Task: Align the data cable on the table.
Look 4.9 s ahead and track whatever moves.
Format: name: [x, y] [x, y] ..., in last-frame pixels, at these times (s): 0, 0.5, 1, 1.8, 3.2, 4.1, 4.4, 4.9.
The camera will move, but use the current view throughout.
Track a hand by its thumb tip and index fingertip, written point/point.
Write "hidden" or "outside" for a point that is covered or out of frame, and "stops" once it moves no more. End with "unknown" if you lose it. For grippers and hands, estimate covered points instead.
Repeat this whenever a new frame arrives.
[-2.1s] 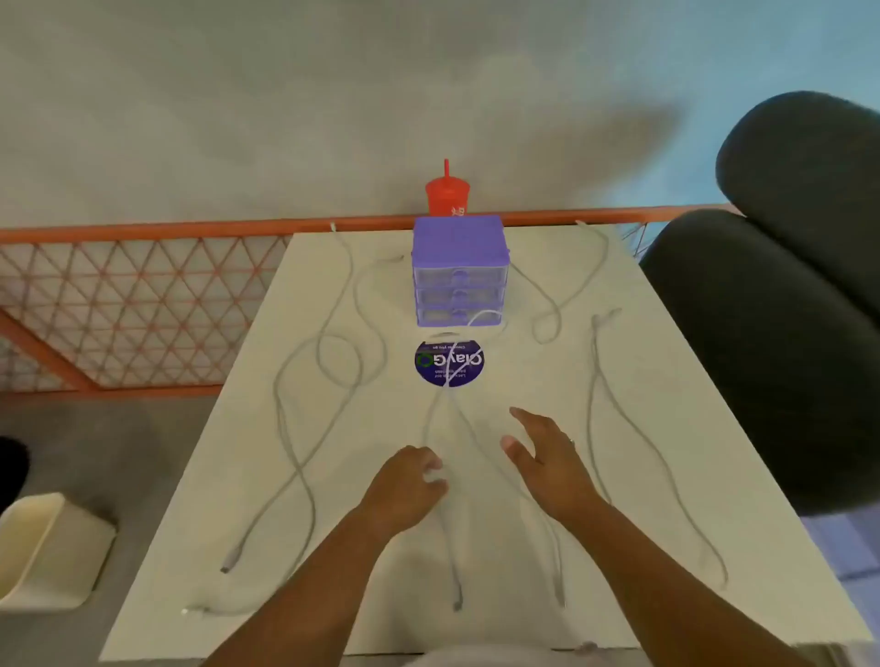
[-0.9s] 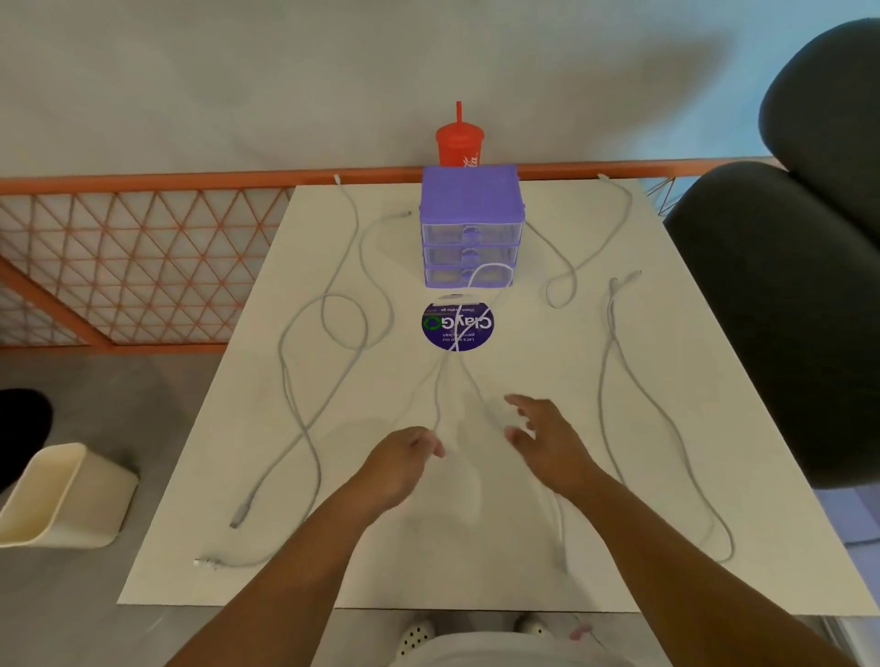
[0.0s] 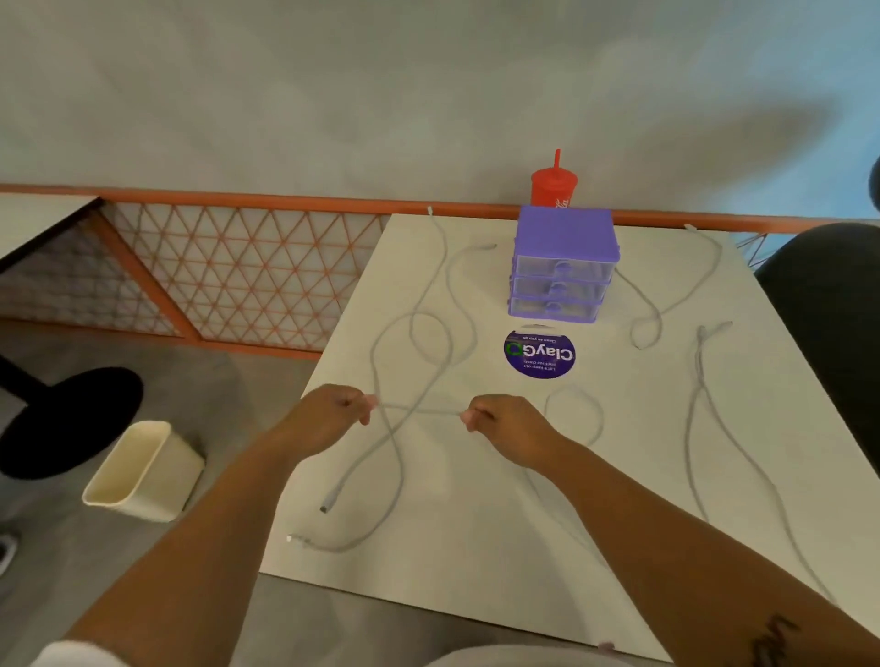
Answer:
white data cable: [584, 395] [634, 453] [625, 455] [632, 520] [580, 466] [593, 468] [612, 422] [609, 493]
left hand: [386, 393]/[367, 429] [406, 469]/[360, 489] [411, 477]/[373, 490] [411, 480]/[375, 477] [366, 405]/[356, 435] [370, 428]/[337, 440] stops
right hand: [464, 413]/[473, 433] [504, 490]/[524, 505] [553, 480]/[568, 504] [647, 507]/[648, 531] [581, 465]/[592, 473] [608, 463]/[630, 469] [691, 404]/[705, 426] [694, 522]/[737, 534]

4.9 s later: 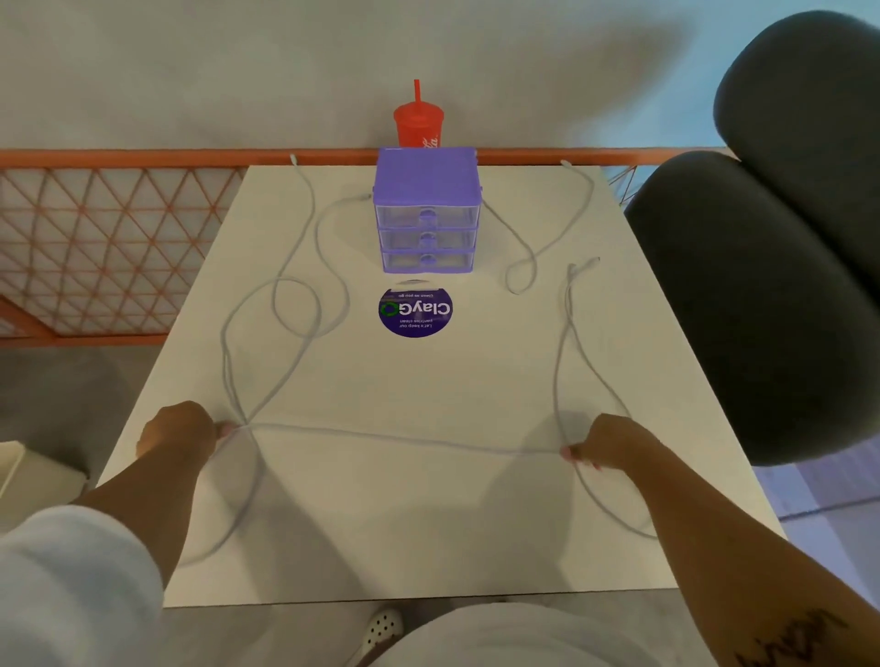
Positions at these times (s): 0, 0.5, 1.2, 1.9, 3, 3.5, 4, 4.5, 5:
white data cable: [474, 447] [486, 393] [475, 436] [465, 431] [402, 446] [434, 464] [445, 451] [401, 458] [465, 430]
white data cable: [274, 281] [274, 281] [274, 281] [274, 281] [267, 287] [250, 433] [249, 436] [232, 455] [293, 293]
left hand: [230, 422]/[191, 437] [225, 428]/[191, 437] [227, 430]/[190, 450] [180, 404]/[158, 447] [159, 414]/[171, 419] [177, 300]/[235, 340] [203, 276]/[246, 324] [192, 300]/[191, 365] [128, 389]/[115, 427]
right hand: [559, 456]/[593, 461] [645, 369]/[641, 380] [673, 444]/[660, 453] [614, 424]/[608, 414] [199, 511]/[176, 523] [215, 335]/[198, 356] [217, 303]/[217, 323] [175, 331]/[187, 323] [236, 370]/[248, 382]

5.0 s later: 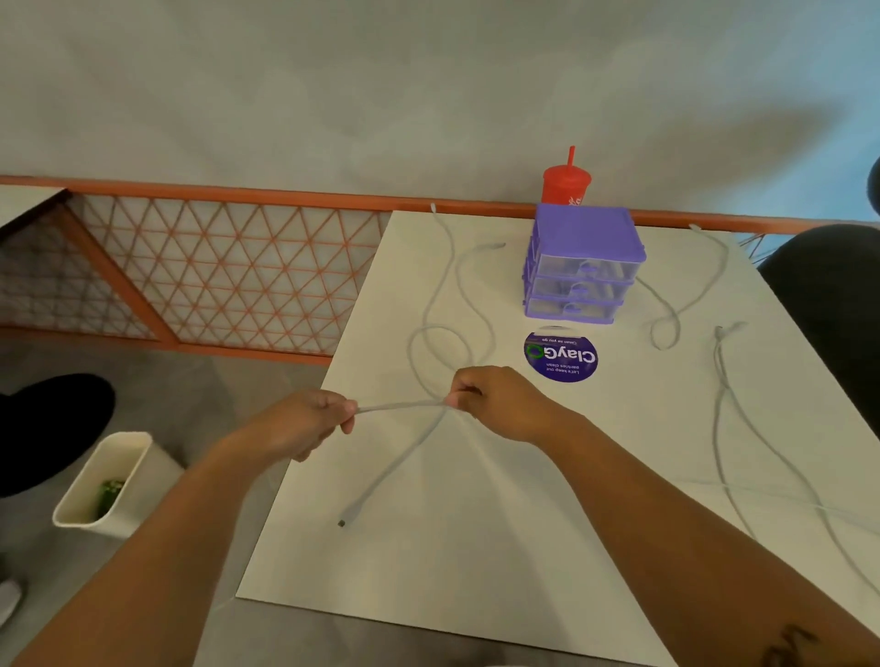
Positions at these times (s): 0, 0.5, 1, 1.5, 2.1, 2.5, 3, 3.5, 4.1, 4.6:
white data cable: [694, 483] [598, 480] [608, 468] [672, 474] [711, 491] [608, 465] [600, 469] [590, 479] [608, 482] [565, 477]
white data cable: [437, 327] [441, 332] [443, 340] [549, 464] [550, 442] [574, 437] [573, 479] [586, 484] [610, 499] [569, 487]
left hand: [354, 399]/[346, 432] [335, 433]/[314, 460] [337, 446]/[324, 465] [334, 453]/[318, 468] [325, 448]/[322, 462] [335, 443]/[321, 459] [340, 436]/[317, 456] [338, 433]/[322, 459] [333, 437]/[312, 438] [328, 433]/[303, 458]
right hand: [447, 394]/[457, 406] [437, 480]/[438, 485] [474, 438]/[475, 442] [507, 409]/[545, 426] [525, 453]/[559, 478] [570, 421]/[587, 439] [575, 469]/[602, 492] [597, 471]/[615, 480] [659, 484]/[678, 503] [740, 488]/[773, 519]

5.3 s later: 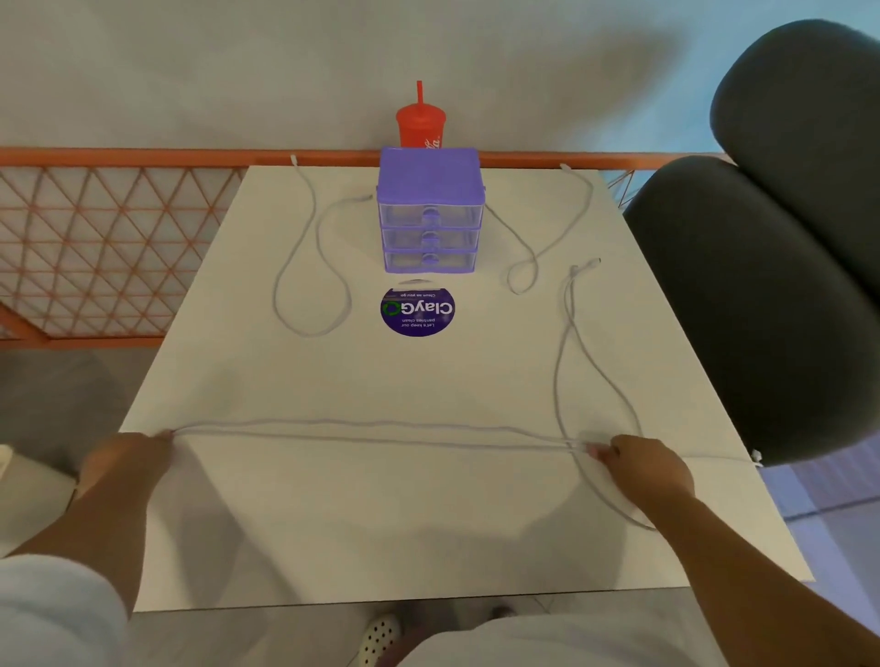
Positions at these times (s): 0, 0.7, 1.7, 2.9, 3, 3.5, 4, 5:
white data cable: [440, 425] [439, 422] [441, 435] [454, 417] [459, 418] [483, 429] [491, 433] [335, 385]
white data cable: [440, 444] [449, 406] [434, 449] [453, 420] [459, 421] [486, 433] [494, 438] [327, 392]
white data cable: [652, 528] [652, 528] [652, 528] [652, 528] [652, 528] [652, 528] [635, 387] [445, 383]
left hand: [159, 431]/[130, 453] [154, 436]/[139, 467] [161, 427]/[144, 453] [222, 305]/[219, 289] [229, 306]/[227, 289] [266, 289]/[264, 274] [279, 288]/[288, 272] [203, 262]/[206, 256]
right hand: [593, 439]/[610, 464] [698, 383]/[692, 394] [679, 468]/[697, 465] [529, 395]/[530, 413] [547, 362]/[540, 371] [576, 269]/[581, 271] [575, 257]/[577, 253] [210, 287]/[188, 287]

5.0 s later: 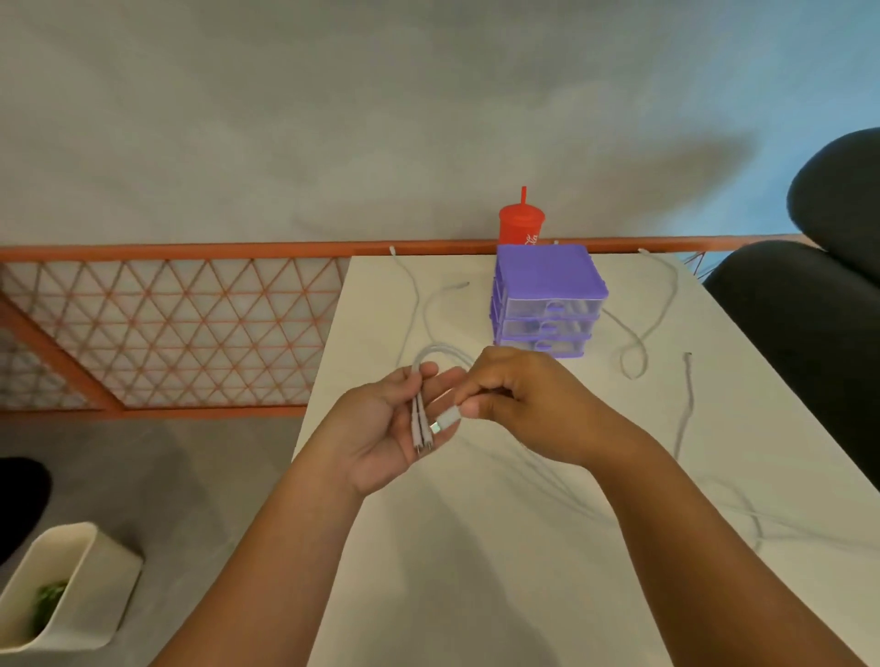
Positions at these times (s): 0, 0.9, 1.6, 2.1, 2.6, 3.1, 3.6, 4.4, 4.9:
white data cable: [577, 502] [627, 552] [672, 569] [663, 523] [586, 504] [585, 503] [620, 501] [573, 504] [590, 509]
white data cable: [571, 509] [623, 559] [670, 576] [733, 573] [604, 560] [593, 557] [656, 555] [579, 552] [595, 557]
white data cable: [749, 516] [740, 500] [748, 499] [641, 446] [606, 445] [609, 444] [633, 476] [572, 529] [580, 492]
left hand: [425, 374]/[440, 371] [500, 412]/[524, 418] [529, 407]/[561, 433] [383, 442]/[382, 501] [315, 506]/[281, 528] [332, 517]/[324, 528] [329, 521]/[312, 540] [320, 523]/[303, 541] [317, 533]/[301, 553]
right hand: [454, 403]/[436, 403] [488, 448]/[488, 438] [516, 458]/[548, 435] [380, 475]/[395, 475] [421, 521]/[433, 530] [438, 521]/[442, 524] [501, 518]/[538, 508] [558, 524]/[590, 516] [630, 479]/[655, 497]

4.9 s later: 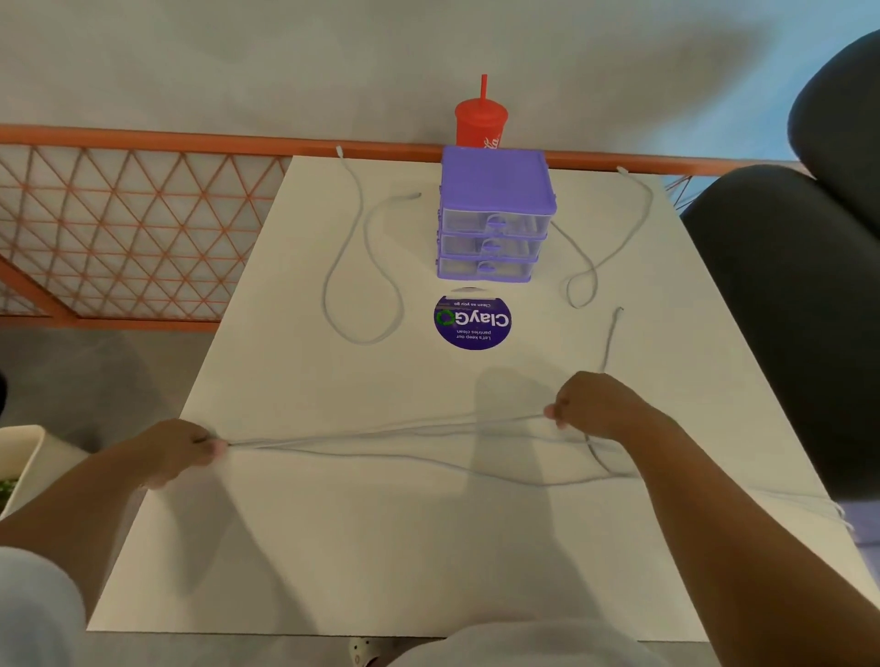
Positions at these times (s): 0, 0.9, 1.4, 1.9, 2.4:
white data cable: [509, 435] [503, 452] [494, 457] [506, 428] [512, 431]
white data cable: [506, 479] [501, 476] [493, 463] [504, 438] [511, 439]
white data cable: [516, 418] [497, 463] [489, 462] [497, 455] [508, 445]
left hand: [220, 445]/[198, 464] [214, 423]/[211, 436] [226, 429]/[194, 447] [226, 424]/[208, 443] [222, 432]/[196, 450]
right hand: [545, 408]/[564, 426] [555, 455]/[579, 464] [548, 467]/[555, 477] [545, 455]/[555, 462] [595, 442]/[604, 451]

